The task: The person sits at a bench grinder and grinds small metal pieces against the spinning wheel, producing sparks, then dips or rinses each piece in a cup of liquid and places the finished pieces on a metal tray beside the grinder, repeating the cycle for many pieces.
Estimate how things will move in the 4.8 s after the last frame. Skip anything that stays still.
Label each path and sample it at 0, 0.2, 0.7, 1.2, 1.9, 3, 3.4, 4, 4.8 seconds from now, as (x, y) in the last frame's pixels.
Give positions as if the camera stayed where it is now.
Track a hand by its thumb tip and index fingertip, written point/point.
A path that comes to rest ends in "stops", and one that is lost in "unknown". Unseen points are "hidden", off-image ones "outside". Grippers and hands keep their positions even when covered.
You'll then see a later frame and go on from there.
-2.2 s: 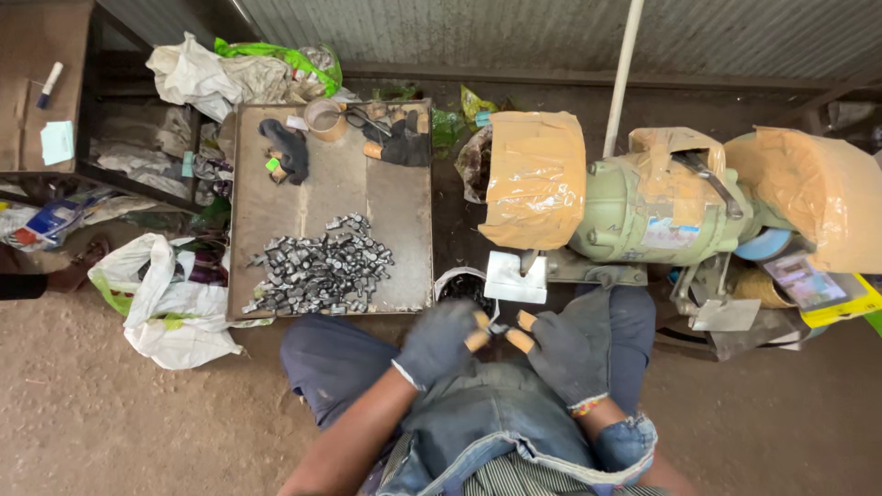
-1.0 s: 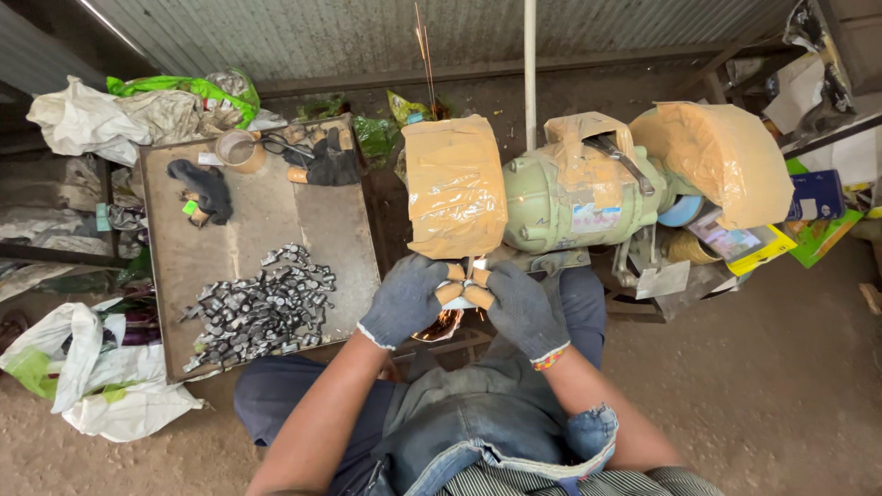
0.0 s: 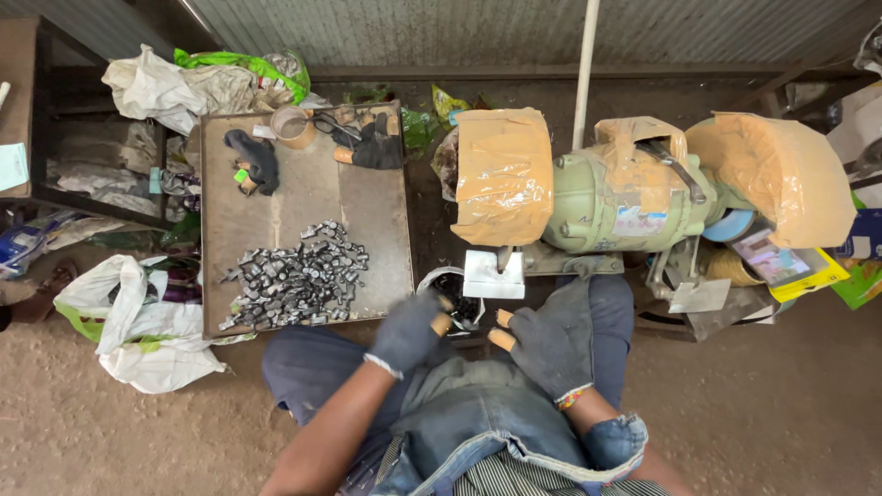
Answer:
small metal piece: hidden hidden (494, 330) (502, 274) (487, 297) hidden hidden hidden hidden
left hand: (449, 319)/(451, 307) (380, 266)/(381, 254) (474, 331)/(479, 323) (491, 281)/(490, 265) (473, 315)/(470, 297) (488, 283)/(482, 259) (483, 281)/(483, 269) (468, 300)/(461, 283) (421, 280)/(424, 265)
right hand: (495, 337)/(506, 322) (500, 340)/(508, 321) (488, 343)/(488, 315) (501, 286)/(508, 264) (492, 307)/(507, 290) (509, 291)/(516, 273) (500, 286)/(507, 264) (489, 295)/(505, 281) (490, 340)/(493, 320)

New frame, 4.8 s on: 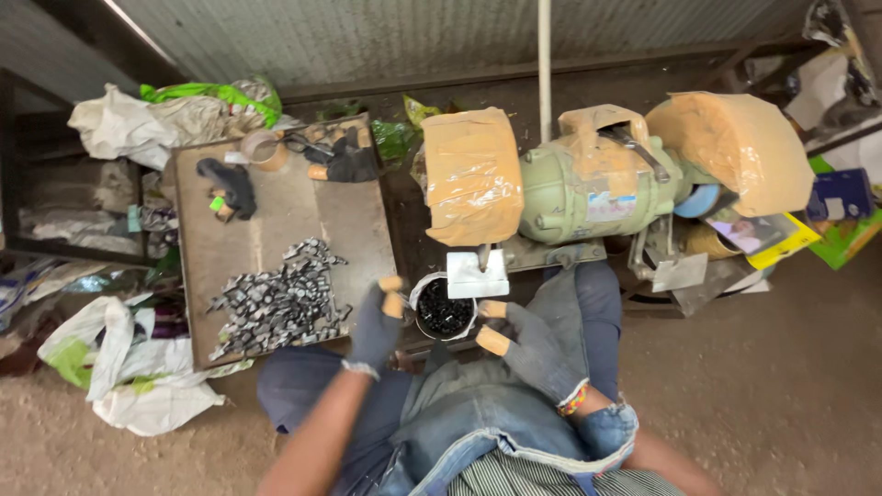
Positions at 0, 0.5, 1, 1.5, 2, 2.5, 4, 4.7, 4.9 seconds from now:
small metal piece: hidden (481, 268) (476, 269) (478, 304) hidden hidden hidden hidden hidden
left hand: (406, 287)/(407, 272) (474, 276)/(466, 254) (462, 278)/(457, 266) (464, 324)/(466, 304) (373, 316)/(379, 289) (474, 280)/(464, 259) (350, 254)/(354, 239) (472, 286)/(459, 257) (477, 276)/(470, 255)
right hand: (479, 338)/(481, 319) (490, 283)/(496, 266) (476, 279)/(481, 263) (483, 316)/(493, 289) (475, 346)/(480, 324) (494, 289)/(498, 272) (493, 337)/(496, 309) (492, 292)/(499, 269) (491, 284)/(497, 263)

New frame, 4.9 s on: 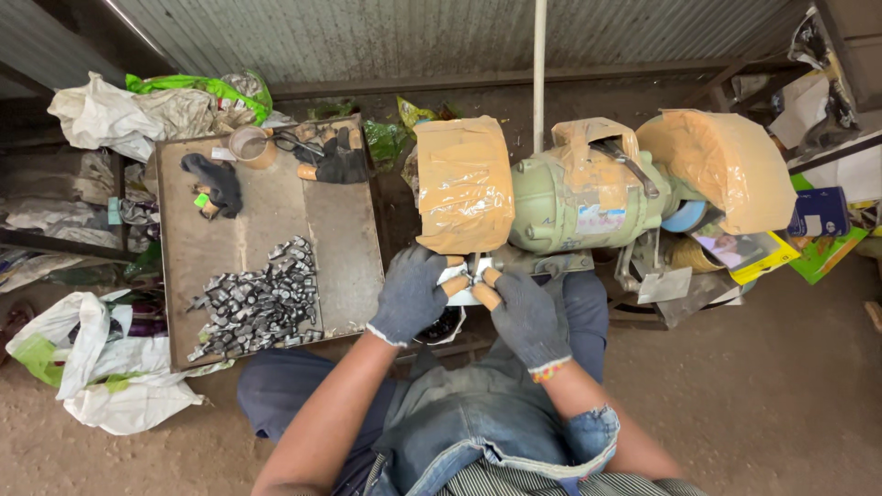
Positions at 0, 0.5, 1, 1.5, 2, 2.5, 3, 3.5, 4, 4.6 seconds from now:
small metal piece: (471, 278) (467, 280) (459, 292) hidden hidden hidden hidden hidden hidden hidden
handful of small metal pieces: hidden hidden hidden hidden hidden (359, 310) (425, 407) (425, 386) (415, 314) hidden
small metal piece: hidden hidden hidden hidden hidden hidden hidden (497, 358) (480, 287) (469, 281)
left hand: (466, 285)/(459, 263) (455, 288)/(453, 272) (447, 311)/(443, 295) (321, 239)/(284, 219) (386, 299)/(370, 283) (370, 299)/(369, 276) (420, 364)/(443, 373) (399, 362)/(418, 354) (443, 303)/(441, 295) (456, 289)/(454, 276)
right hand: (479, 294)/(486, 273) (471, 290)/(474, 268) (464, 303)/(479, 285) (492, 351)/(495, 335) (500, 355)/(498, 340) (454, 357)/(460, 323) (432, 382)/(421, 353) (516, 336)/(495, 342) (479, 302)/(488, 282) (472, 292)/(472, 272)

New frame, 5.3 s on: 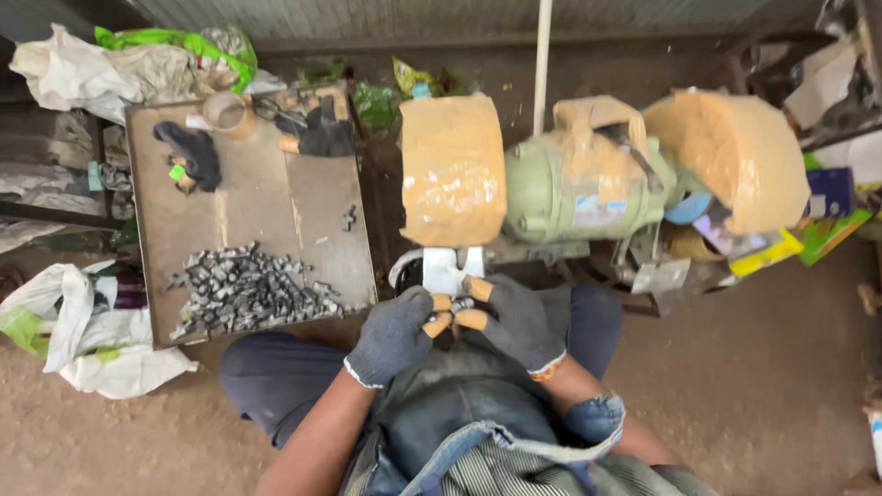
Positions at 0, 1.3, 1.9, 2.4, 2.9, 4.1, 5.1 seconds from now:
handful of small metal pieces: hidden (410, 310) hidden hidden (404, 333) hidden hidden
left hand: (442, 322)/(433, 310) (417, 269)/(421, 265) (446, 279)/(439, 267) (437, 282)/(430, 270) (412, 316)/(406, 300) (448, 283)/(435, 259) (434, 274)/(431, 263)
right hand: (464, 320)/(468, 297) (471, 288)/(476, 267) (458, 285)/(462, 265) (449, 280)/(465, 262) (434, 368)/(431, 326) (467, 297)/(475, 277) (452, 282)/(465, 265)

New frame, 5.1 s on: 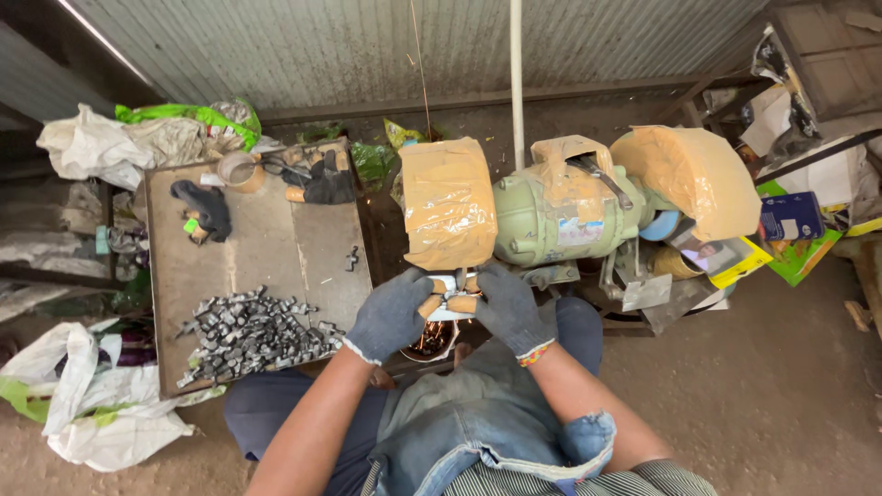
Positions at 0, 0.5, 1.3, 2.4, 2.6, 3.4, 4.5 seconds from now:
small metal piece: (451, 293) (452, 342) hidden hidden hidden hidden hidden
small metal piece: hidden hidden (460, 299) (462, 294) (458, 295) (447, 346) hidden
left hand: (436, 301)/(433, 291) (433, 368)/(428, 337) (450, 310)/(439, 286) (456, 299)/(451, 278) (450, 304)/(445, 290) (432, 350)/(429, 331) (442, 306)/(427, 277)
right hand: (454, 308)/(464, 291) (460, 353)/(462, 327) (471, 315)/(473, 297) (463, 307)/(468, 286) (461, 305)/(464, 285) (465, 355)/(472, 345) (464, 311)/(470, 291)

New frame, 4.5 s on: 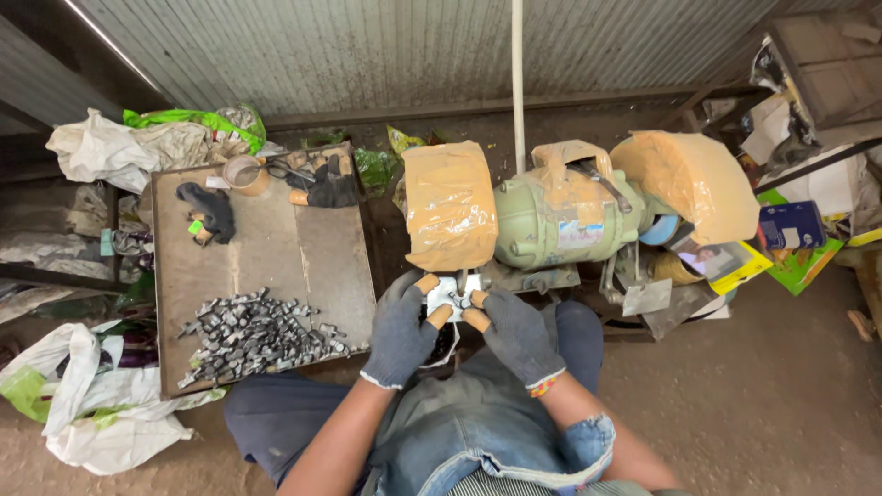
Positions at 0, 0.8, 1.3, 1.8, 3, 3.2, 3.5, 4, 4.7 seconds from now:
small metal piece: (460, 300) (452, 296) (451, 346) hidden hidden hidden hidden hidden hidden
left hand: (444, 308)/(429, 279) (440, 304)/(433, 295) (438, 363)/(436, 342) (346, 357)/(350, 350) (449, 306)/(447, 292) (440, 303)/(437, 292) (439, 319)/(433, 306) (342, 326)/(350, 310) (451, 311)/(439, 286)
right hand: (466, 314)/(472, 294) (455, 308)/(458, 289) (465, 348)/(469, 329) (463, 360)/(473, 344) (459, 308)/(465, 285) (455, 307)/(456, 291) (450, 306)/(467, 294) (466, 355)/(471, 337) (467, 312)/(475, 293)

